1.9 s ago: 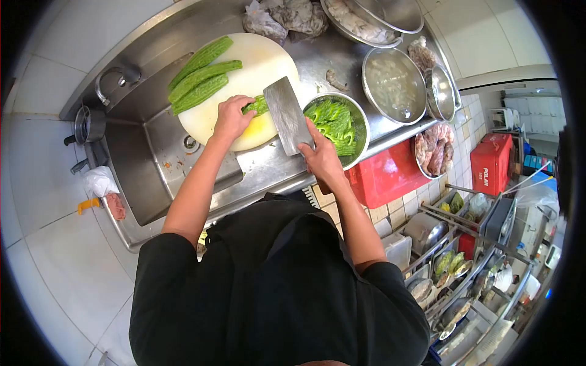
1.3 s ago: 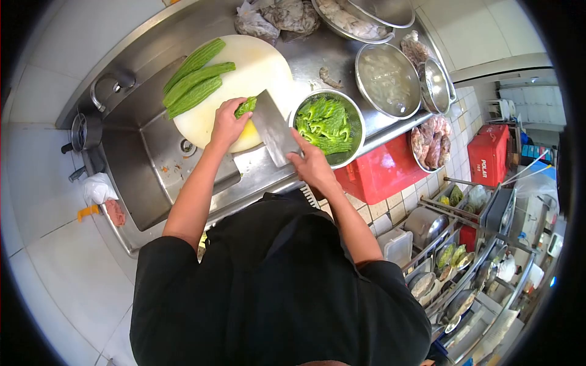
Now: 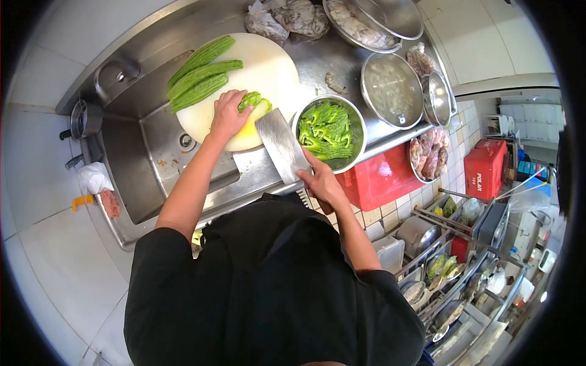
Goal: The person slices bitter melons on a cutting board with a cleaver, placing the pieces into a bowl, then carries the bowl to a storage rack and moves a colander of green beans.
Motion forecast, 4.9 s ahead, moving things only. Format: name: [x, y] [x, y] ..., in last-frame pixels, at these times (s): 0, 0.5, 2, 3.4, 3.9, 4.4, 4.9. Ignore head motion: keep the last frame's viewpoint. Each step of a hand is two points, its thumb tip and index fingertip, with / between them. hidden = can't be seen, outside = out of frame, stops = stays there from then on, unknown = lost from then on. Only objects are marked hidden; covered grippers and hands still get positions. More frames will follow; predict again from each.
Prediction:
steel cleaver: [284, 149] [338, 142] [286, 141] [286, 152] [262, 138] [257, 157] [261, 116]
long bitter melon half: [201, 57] [201, 57] [207, 53] [263, 106] [267, 104] stops
left hand: [251, 109]/[246, 91] [256, 113]/[252, 95] [195, 75]/[189, 60] [232, 108]/[229, 99] [229, 131]/[228, 125] [230, 131]/[228, 123] [237, 125]/[236, 118]
right hand: [300, 173]/[303, 150] [341, 172]/[353, 151] [294, 173]/[305, 146] [298, 184]/[308, 154] [272, 165]/[281, 135] [269, 180]/[275, 151] [269, 144]/[280, 116]

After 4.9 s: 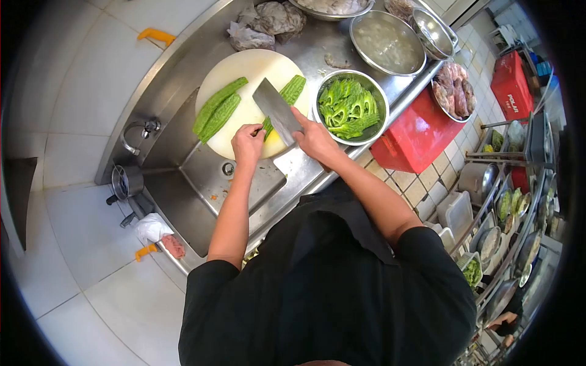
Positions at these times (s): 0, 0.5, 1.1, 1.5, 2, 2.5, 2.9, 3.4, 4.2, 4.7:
steel cleaver: [279, 114] [301, 136] [289, 131] [299, 110] [289, 123] [318, 125] [305, 117] [284, 116] [304, 114] [314, 130]
long bitter melon half: [285, 102] [282, 103] [285, 100] [282, 102] [288, 98] [284, 103] [279, 112] [281, 108] stops
left hand: [263, 132]/[260, 126] [265, 129]/[263, 121] [266, 125]/[263, 118] [270, 120]/[267, 114] [271, 120]/[266, 114] [282, 120]/[273, 104] [273, 123]/[269, 114] stops
right hand: [297, 136]/[296, 108] [324, 159]/[321, 130] [307, 152]/[303, 126] [319, 134]/[317, 106] [307, 143]/[304, 116] [338, 152]/[338, 122] [325, 142]/[324, 113] [304, 138]/[301, 112] [325, 138]/[323, 111] [336, 152]/[332, 123]

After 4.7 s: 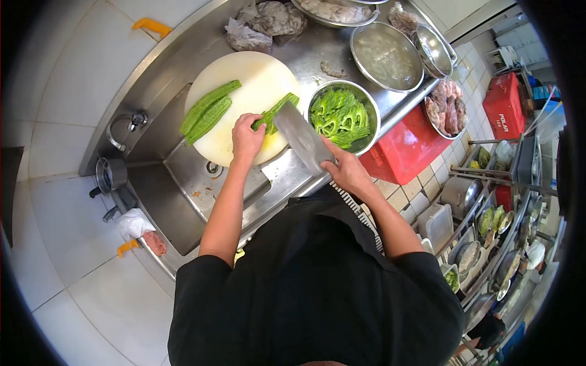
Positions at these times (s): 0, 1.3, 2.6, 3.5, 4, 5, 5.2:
steel cleaver: [304, 141] [334, 139] [304, 131] [307, 142] [296, 120] [310, 126] [308, 125]
long bitter melon half: [275, 113] [289, 106] [270, 119] [270, 117] [272, 120] [276, 116] [275, 116]
left hand: [264, 125]/[260, 117] [318, 119]/[302, 104] [268, 130]/[258, 113] [268, 125]/[262, 116] [273, 124]/[270, 116] stops
right hand: [324, 165]/[323, 136] [344, 167]/[347, 141] [323, 161]/[324, 129] [326, 167]/[325, 139] [314, 143]/[313, 114] [327, 152]/[327, 125] [326, 151]/[327, 124]

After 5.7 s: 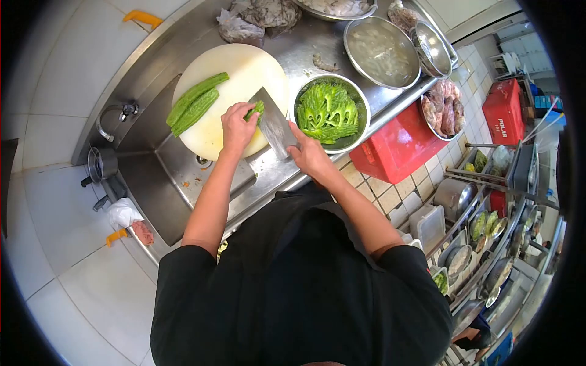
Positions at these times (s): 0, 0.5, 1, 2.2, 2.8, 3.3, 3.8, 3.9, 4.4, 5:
steel cleaver: [276, 126] [296, 109] [293, 112] [362, 138] [369, 135] [365, 142] [319, 130] [305, 133] [263, 132] [245, 126]
long bitter melon half: [255, 111] [261, 110] [262, 108] [324, 100] hidden hidden hidden hidden hidden hidden
medium bitter melon half: [195, 113] [195, 113] [195, 113] [195, 113] [195, 113] [198, 111] [243, 112] [253, 105] stops
left hand: [258, 116]/[253, 107] [261, 116]/[255, 104] [262, 115]/[259, 104] [345, 102]/[343, 86] [295, 111]/[292, 101] [182, 104]/[173, 97] [239, 125]/[230, 114] [251, 121]/[240, 109] [233, 134]/[230, 128] [232, 133]/[228, 129]
right hand: [289, 148]/[290, 121] [312, 135]/[316, 108] [310, 137]/[312, 110] [366, 167]/[377, 144] [370, 163]/[380, 142] [365, 169]/[376, 147] [329, 163]/[337, 134] [318, 164]/[325, 133] [284, 153]/[280, 123] [263, 148]/[262, 120]

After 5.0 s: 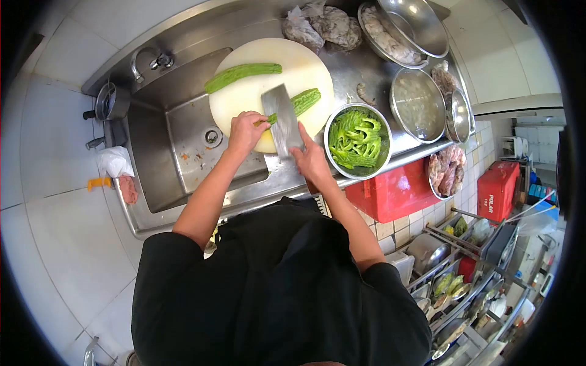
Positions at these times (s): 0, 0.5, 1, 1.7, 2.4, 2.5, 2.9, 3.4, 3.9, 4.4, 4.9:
steel cleaver: [283, 124] [309, 131] [295, 140] [312, 135] [321, 139] [318, 133] [296, 127] [322, 130] [306, 138] [326, 127] [317, 152]
left hand: [266, 125]/[264, 119] [272, 122]/[271, 114] [270, 121]/[269, 113] [274, 124]/[275, 113] [282, 121]/[282, 109] [284, 120]/[283, 109] [284, 119]/[283, 112] [287, 119]/[286, 110] [286, 117]/[284, 111] [293, 117]/[292, 108] [289, 115]/[288, 106]
right hand: [292, 151]/[301, 124] [321, 160]/[328, 132] [309, 165]/[314, 137] [322, 164]/[330, 137] [331, 169]/[339, 143] [329, 163]/[336, 138] [309, 153]/[316, 129] [333, 158]/[341, 132] [317, 163]/[321, 138] [336, 156]/[345, 131] [330, 178]/[332, 156]

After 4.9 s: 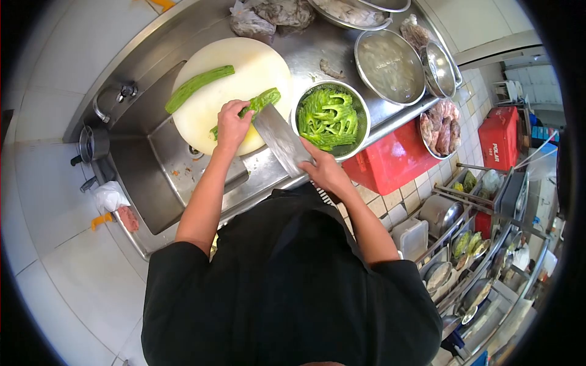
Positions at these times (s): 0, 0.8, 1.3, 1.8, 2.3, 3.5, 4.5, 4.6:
steel cleaver: [283, 144] [289, 111] [280, 128] [296, 109] [279, 109] [296, 104] [287, 120] [281, 127]
medium bitter melon half: [256, 104] [258, 107] [257, 105] [264, 102] [260, 104] [267, 100] [261, 103] [263, 99]
left hand: [250, 113]/[247, 104] [257, 110]/[256, 102] [256, 109]/[255, 100] [263, 106]/[260, 97] [261, 105]/[259, 97] [267, 103]/[267, 93] [267, 112]/[254, 89] [269, 107]/[257, 84]
right hand: [302, 168]/[302, 144] [303, 137]/[309, 110] [294, 150]/[296, 125] [310, 136]/[316, 112] [291, 132]/[296, 109] [307, 128]/[315, 107] [295, 145]/[303, 122] [290, 147]/[294, 123]

